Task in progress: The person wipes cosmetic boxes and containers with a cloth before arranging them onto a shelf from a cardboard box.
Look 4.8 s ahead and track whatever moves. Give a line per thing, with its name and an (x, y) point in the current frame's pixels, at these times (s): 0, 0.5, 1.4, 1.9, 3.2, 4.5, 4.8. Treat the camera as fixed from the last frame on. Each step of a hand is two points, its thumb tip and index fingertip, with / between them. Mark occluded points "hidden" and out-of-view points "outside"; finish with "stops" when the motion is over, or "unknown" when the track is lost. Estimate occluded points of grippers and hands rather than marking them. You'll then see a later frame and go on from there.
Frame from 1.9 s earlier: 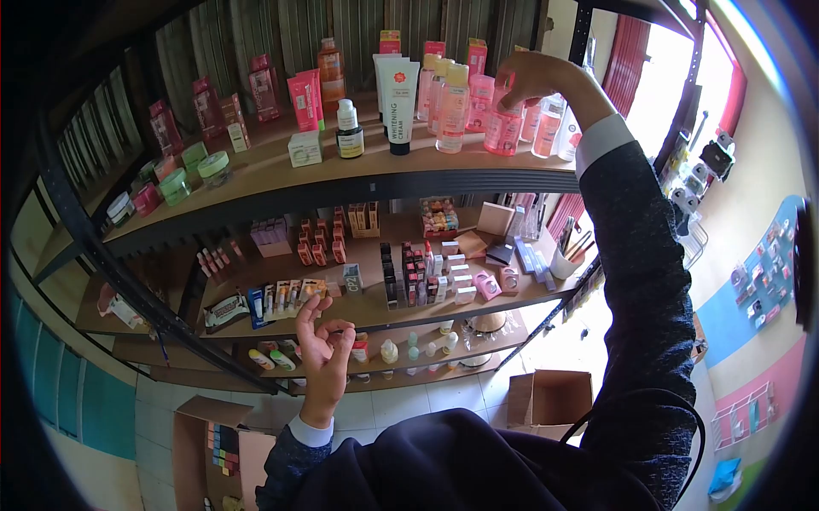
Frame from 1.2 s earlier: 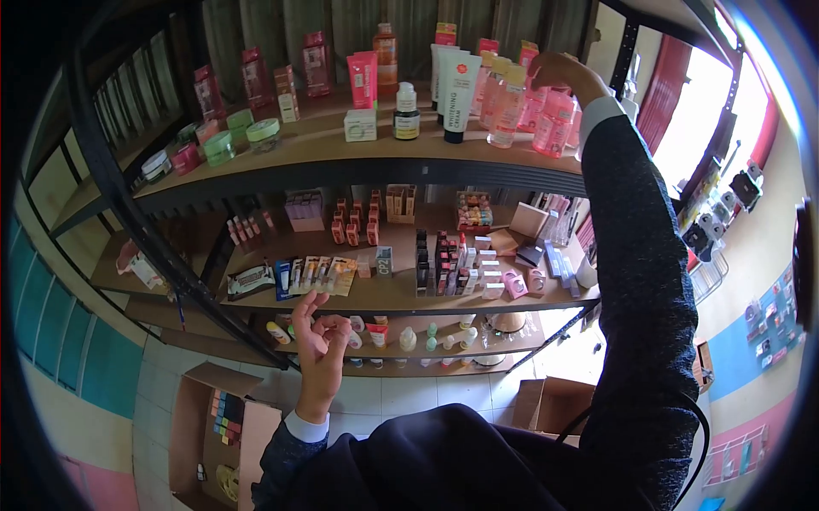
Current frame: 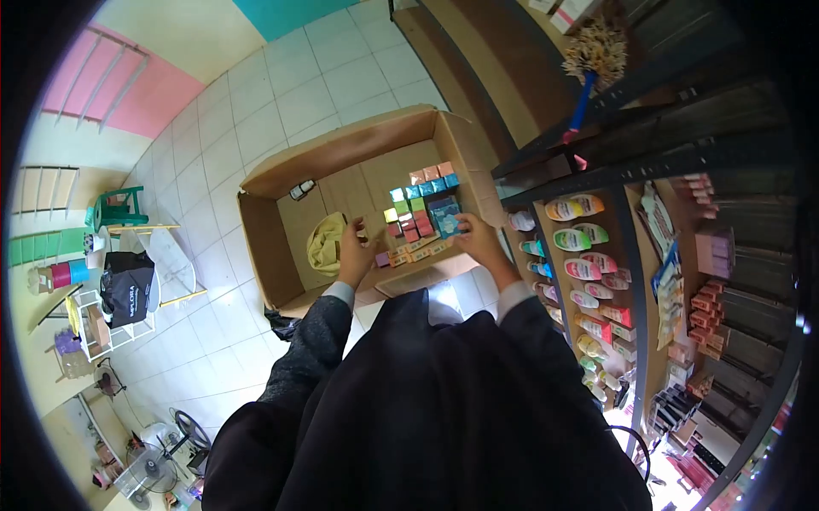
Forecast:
purple cosmetic box with red top: hidden (407, 221) (469, 220) (565, 335) (630, 386) (642, 402) (644, 422)
pair of purple cosmetic boxes: hidden (409, 231) (453, 230) (563, 317) (591, 381) (630, 397) (622, 413)
left hand: (378, 241)/(360, 218) (402, 229)/(388, 197) (459, 257)/(458, 211) (565, 338)/(563, 309) (596, 395)/(595, 375) (624, 417)/(628, 395) (620, 430)/(626, 410)
right hand: (448, 239)/(454, 219) (419, 231)/(418, 213) (459, 233)/(471, 210) (542, 357)/(576, 335) (621, 403)/(622, 378) (642, 434)/(650, 421) (632, 435)/(645, 411)

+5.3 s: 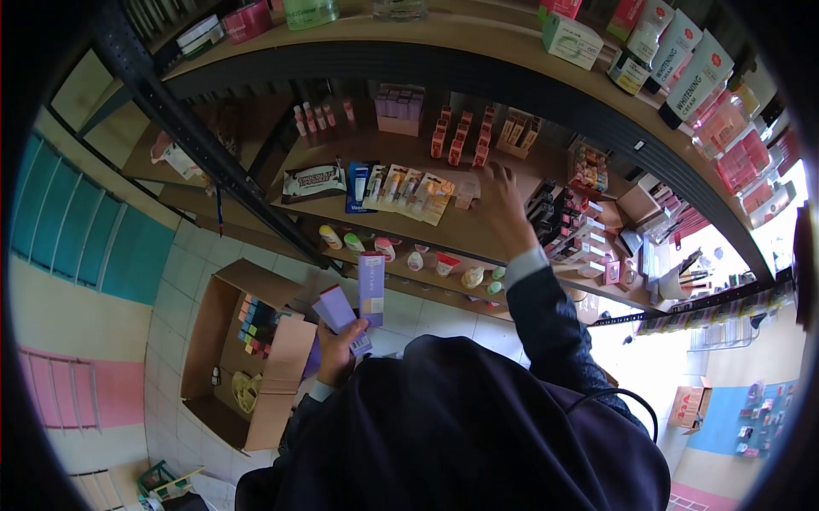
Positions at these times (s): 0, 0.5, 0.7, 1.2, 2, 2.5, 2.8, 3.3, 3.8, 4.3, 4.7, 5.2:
purple cosmetic box with red top: (371, 287) (328, 276) (318, 278) (273, 294) (278, 285) (295, 282) (276, 280) (298, 245) (482, 179) (485, 180) (503, 163) (502, 161)
pair of purple cosmetic boxes: (339, 317) (305, 306) (299, 308) (264, 325) (267, 317) (281, 312) (266, 314) (293, 279) (327, 290) (321, 301) (322, 302) (338, 282)
small gray printed box: (489, 198) (487, 200) (485, 182) (361, 137) stops
small pale pink box: (465, 195) (465, 195) (465, 195) (465, 195) (465, 195) (429, 154) (395, 145) stops
left hand: (364, 323)/(353, 310) (325, 312)/(315, 295) (321, 313)/(309, 297) (286, 331)/(278, 322) (285, 321)/(275, 312) (298, 317)/(286, 302) (284, 318)/(274, 307) (313, 286)/(305, 272) (346, 298)/(339, 289) (339, 308)/(331, 299) (339, 308)/(329, 300) (336, 280)/(339, 274)
right hand: (483, 188)/(478, 163) (494, 195)/(489, 177) (490, 172)/(490, 155) (367, 135)/(357, 119) (463, 153)/(454, 144) (439, 155)/(435, 141) (398, 139)/(395, 132) (315, 256)/(318, 231) (480, 188)/(492, 176) (481, 195)/(490, 186) (501, 175)/(506, 168) (451, 219)/(458, 208)

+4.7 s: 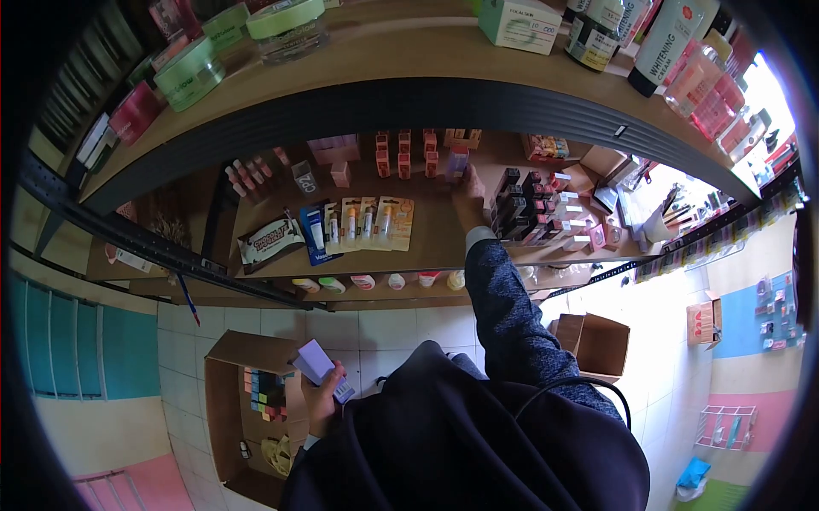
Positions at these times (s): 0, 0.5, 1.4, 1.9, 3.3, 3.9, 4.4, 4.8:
purple cosmetic box with red top: (457, 164) (456, 164) (397, 244) (255, 386) outside (260, 507) (252, 498) (234, 496)
pair of purple cosmetic boxes: (320, 367) (328, 345) (314, 352) (251, 404) outside outside (261, 503) (251, 505)
yellow cloth: (278, 455) (278, 455) (278, 455) (278, 455) (239, 504) outside (235, 493) (223, 474)
left hand: (338, 368)/(326, 361) (326, 347)/(327, 335) (335, 359)/(316, 338) (274, 402)/(249, 390) (276, 510)/outside (261, 506)/outside (264, 497)/(251, 501) (252, 498)/(241, 503)
right hand: (458, 174)/(461, 166) (420, 242)/(424, 228) (390, 251)/(402, 233) (265, 385)/(250, 366) (245, 508)/(241, 506) outside/(239, 509) (234, 500)/(234, 492) (213, 476)/(219, 473)

